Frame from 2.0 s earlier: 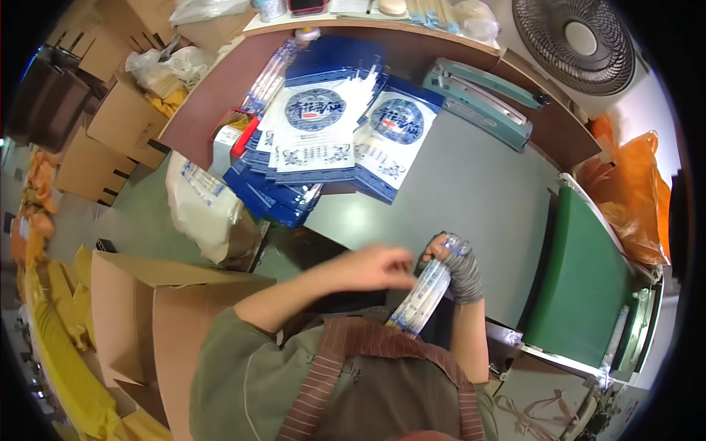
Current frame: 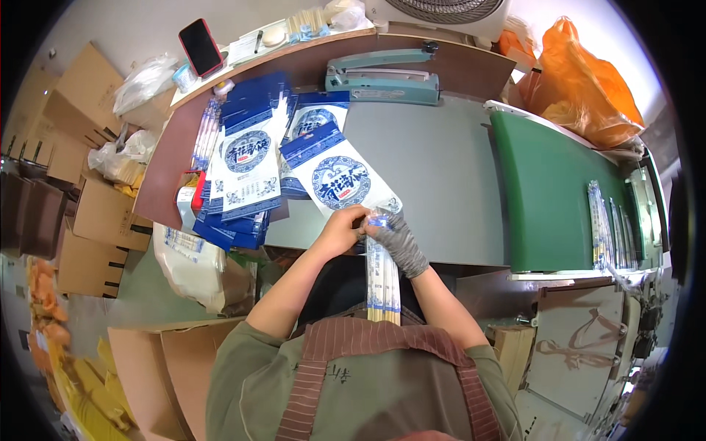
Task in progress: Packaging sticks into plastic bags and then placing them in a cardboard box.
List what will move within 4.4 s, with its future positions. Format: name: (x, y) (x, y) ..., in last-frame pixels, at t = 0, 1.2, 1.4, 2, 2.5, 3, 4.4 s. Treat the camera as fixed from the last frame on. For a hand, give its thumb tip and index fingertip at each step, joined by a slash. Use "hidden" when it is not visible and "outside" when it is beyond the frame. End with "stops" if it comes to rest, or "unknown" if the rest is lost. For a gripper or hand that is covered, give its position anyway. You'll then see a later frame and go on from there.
blue and white plastic bag: (342, 182) (379, 213) (343, 124) (378, 112) (372, 164) stops
bundle of wrapped chopsticks: (604, 226) (604, 226) (604, 226) (604, 226) (604, 226) (549, 222) (472, 207)
left hand: (367, 232)/(375, 213) (332, 268)/(351, 257) (352, 125)/(359, 71) (346, 140)/(361, 126) (502, 204)/(490, 168) (508, 184)/(482, 171) (442, 191)/(436, 154)
right hand: (367, 226)/(364, 217) (396, 276)/(396, 250) (411, 143)/(408, 126) (564, 290)/(582, 267) (570, 253)/(571, 255) (554, 225)/(566, 217) (563, 318)/(569, 320)

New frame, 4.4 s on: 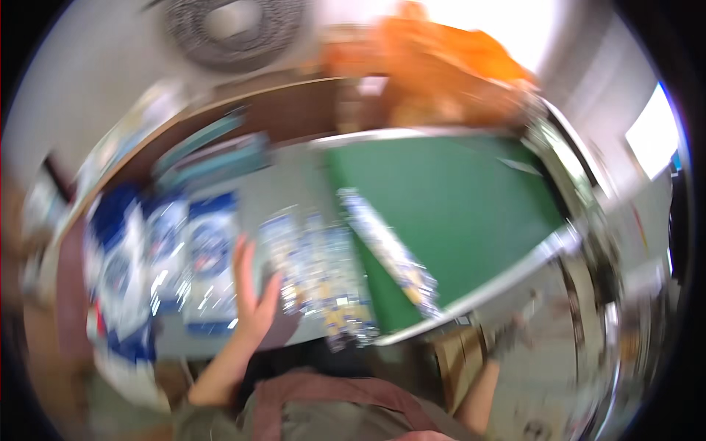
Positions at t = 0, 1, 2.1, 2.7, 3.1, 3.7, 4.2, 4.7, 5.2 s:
bundle of wrapped chopsticks: (320, 276) (320, 276) (320, 276) (300, 262) (326, 261) (271, 259) (265, 358) (251, 362) (258, 365)
left hand: (269, 277)/(245, 244) (94, 269)/(88, 272) (95, 259)/(93, 256) (205, 265)/(218, 257) (299, 227)/(288, 223) (289, 304)/(281, 266) (158, 337)/(155, 322) (134, 335)/(131, 328) (120, 301)/(122, 299)
right hand: (501, 312)/(510, 310) (510, 167)/(510, 167) (465, 323)/(460, 318) (311, 283)/(317, 252) (318, 230)/(323, 226) (225, 293)/(253, 217) (239, 317)/(242, 317) (224, 321)/(227, 318) (236, 326)/(239, 324)

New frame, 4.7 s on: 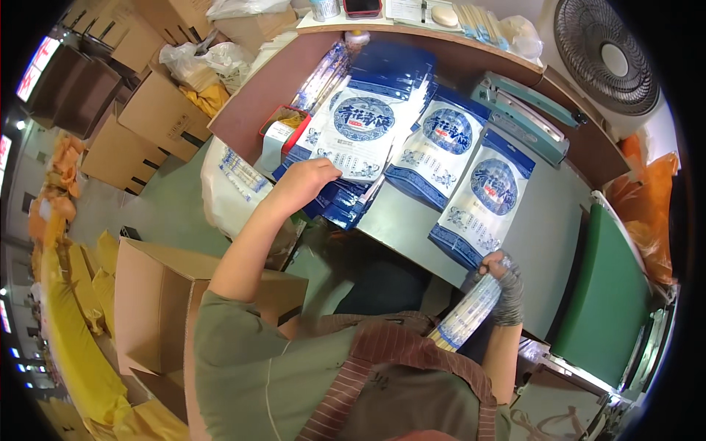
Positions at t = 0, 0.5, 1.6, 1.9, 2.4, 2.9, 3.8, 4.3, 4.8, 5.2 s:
blue and white plastic bag: (485, 201) (485, 201) (485, 201) (485, 201) (485, 201) (485, 201) (485, 201) (485, 201) (485, 201) (499, 266)
bundle of wrapped chopsticks: (470, 309) (476, 316) (475, 318) (451, 347) (513, 274) hidden hidden hidden hidden hidden
blue and white plastic bag: (359, 128) (363, 130) (537, 245) (537, 302) (555, 229) (595, 285) (511, 207) (544, 241) (500, 196) (514, 271)
left hand: (334, 183)/(337, 175) (360, 143)/(358, 142) (507, 275)/(520, 265) (458, 353)/(480, 352) (506, 268)/(517, 256) (575, 233)/(592, 229) (458, 221)/(475, 212) (539, 214)/(556, 204) (446, 243)/(467, 229) (472, 295)/(488, 284)
right hand: (494, 264)/(487, 261) (502, 277)/(495, 273) (498, 279)/(499, 271) (457, 360)/(461, 346) (522, 276)/(537, 268) (599, 294)/(609, 271) (500, 271)/(505, 256) (552, 236)/(509, 225) (512, 214)/(523, 206) (534, 251)/(490, 237)

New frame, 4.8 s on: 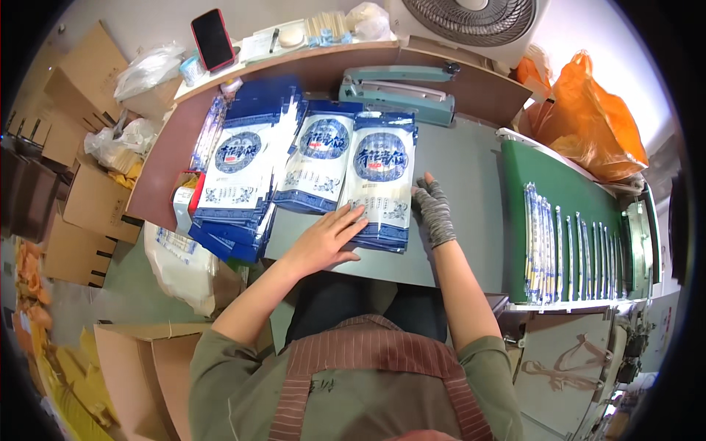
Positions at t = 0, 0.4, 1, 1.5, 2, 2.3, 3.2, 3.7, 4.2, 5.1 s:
blue and white plastic bag: (378, 185) (392, 241) (173, 333) (192, 392) (214, 389) hidden hidden hidden hidden hidden
blue and white plastic bag: (379, 176) (394, 240) (163, 327) (166, 394) (176, 377) (176, 377) hidden hidden hidden hidden
bundle of wrapped chopsticks: (548, 245) (548, 245) (548, 245) (548, 245) (548, 245) (548, 245) (548, 245) (548, 245) (475, 232) (423, 211)
left hand: (349, 240)/(362, 219) (362, 279)/(374, 264) (147, 355)/(148, 318) (191, 393)/(191, 386) (179, 378)/(170, 386) (156, 236)/(153, 221) (210, 139)/(202, 140) (335, 174)/(339, 180) (439, 208)/(432, 170) (420, 164)/(410, 174)
right hand: (411, 187)/(425, 175) (433, 212)/(382, 219) (144, 329)/(146, 307) (183, 277)/(177, 246) (257, 305)/(247, 281) (315, 322)/(306, 305) (463, 335)/(465, 321) (485, 303)/(505, 295) (432, 265)/(442, 244) (425, 193)/(449, 182)

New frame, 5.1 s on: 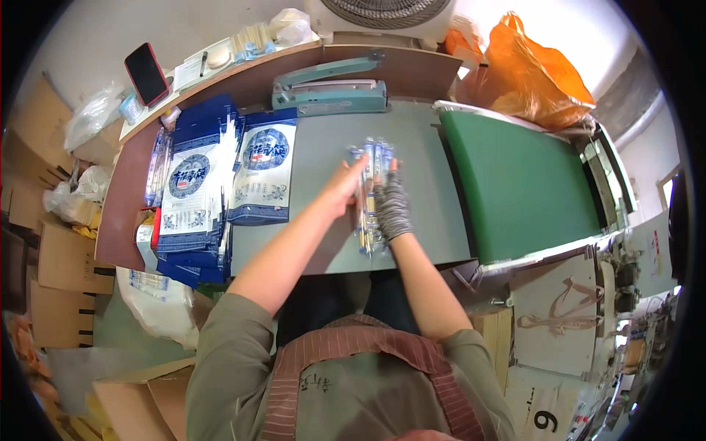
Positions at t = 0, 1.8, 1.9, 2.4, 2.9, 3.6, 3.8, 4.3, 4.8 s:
bundle of wrapped chopsticks: (373, 196) (335, 290) (337, 291) (358, 298) (400, 304) (365, 291) (362, 293) (364, 312) (364, 236)
blue and white plastic bag: (189, 190) (191, 188) (188, 188) (187, 193) (312, 201) (299, 200) (319, 182) (375, 235) (359, 170)
left hand: (367, 154)/(362, 166) (195, 222)/(189, 226) (200, 223)/(196, 222) (209, 212)/(205, 204) (344, 243)/(349, 235) (341, 238)/(333, 213) (348, 235)/(343, 213) (349, 302)/(353, 272) (344, 231)/(348, 207)
right hand: (379, 182)/(401, 167) (346, 240)/(341, 235) (348, 242)/(343, 237) (366, 247)/(360, 241) (412, 256)/(406, 246) (350, 245)/(347, 246) (347, 248)/(346, 242) (379, 310)/(392, 291) (379, 221)/(385, 197)

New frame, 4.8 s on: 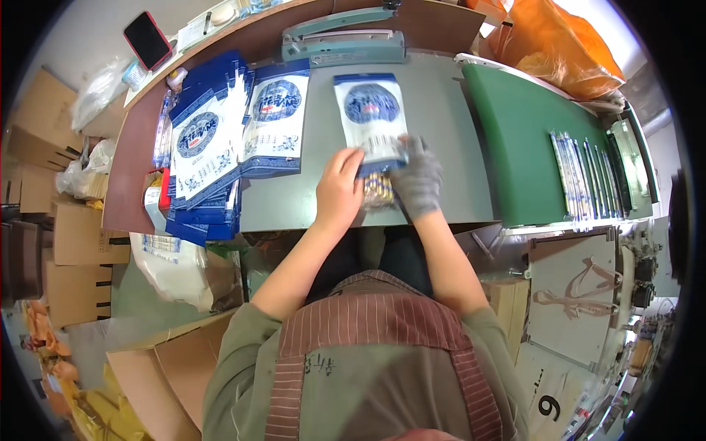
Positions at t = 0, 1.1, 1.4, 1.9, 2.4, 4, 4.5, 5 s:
blue and white bag of chopsticks: (276, 116) (276, 116) (276, 116) (270, 116) (341, 242) hidden hidden hidden
blue and white plastic bag: (372, 121) (300, 100) (223, 67) (244, 98) (291, 292) (196, 381) hidden hidden
bundle of wrapped chopsticks: (580, 176) (580, 176) (580, 176) (580, 176) (580, 176) (580, 176) (580, 176) (438, 155)
left hand: (357, 185)/(361, 159) (277, 28)/(298, 16) (215, 115)/(234, 90) (241, 130)/(242, 121) (353, 342)/(335, 322) (114, 359)/(107, 357) (405, 172)/(391, 144) (356, 153)/(340, 115)
right hand: (393, 175)/(399, 149) (389, 31)/(378, 27) (305, 106)/(283, 96) (334, 164)/(326, 159) (357, 222)/(332, 226) (328, 274)/(323, 267) (469, 235)/(492, 215) (420, 223)/(420, 191)

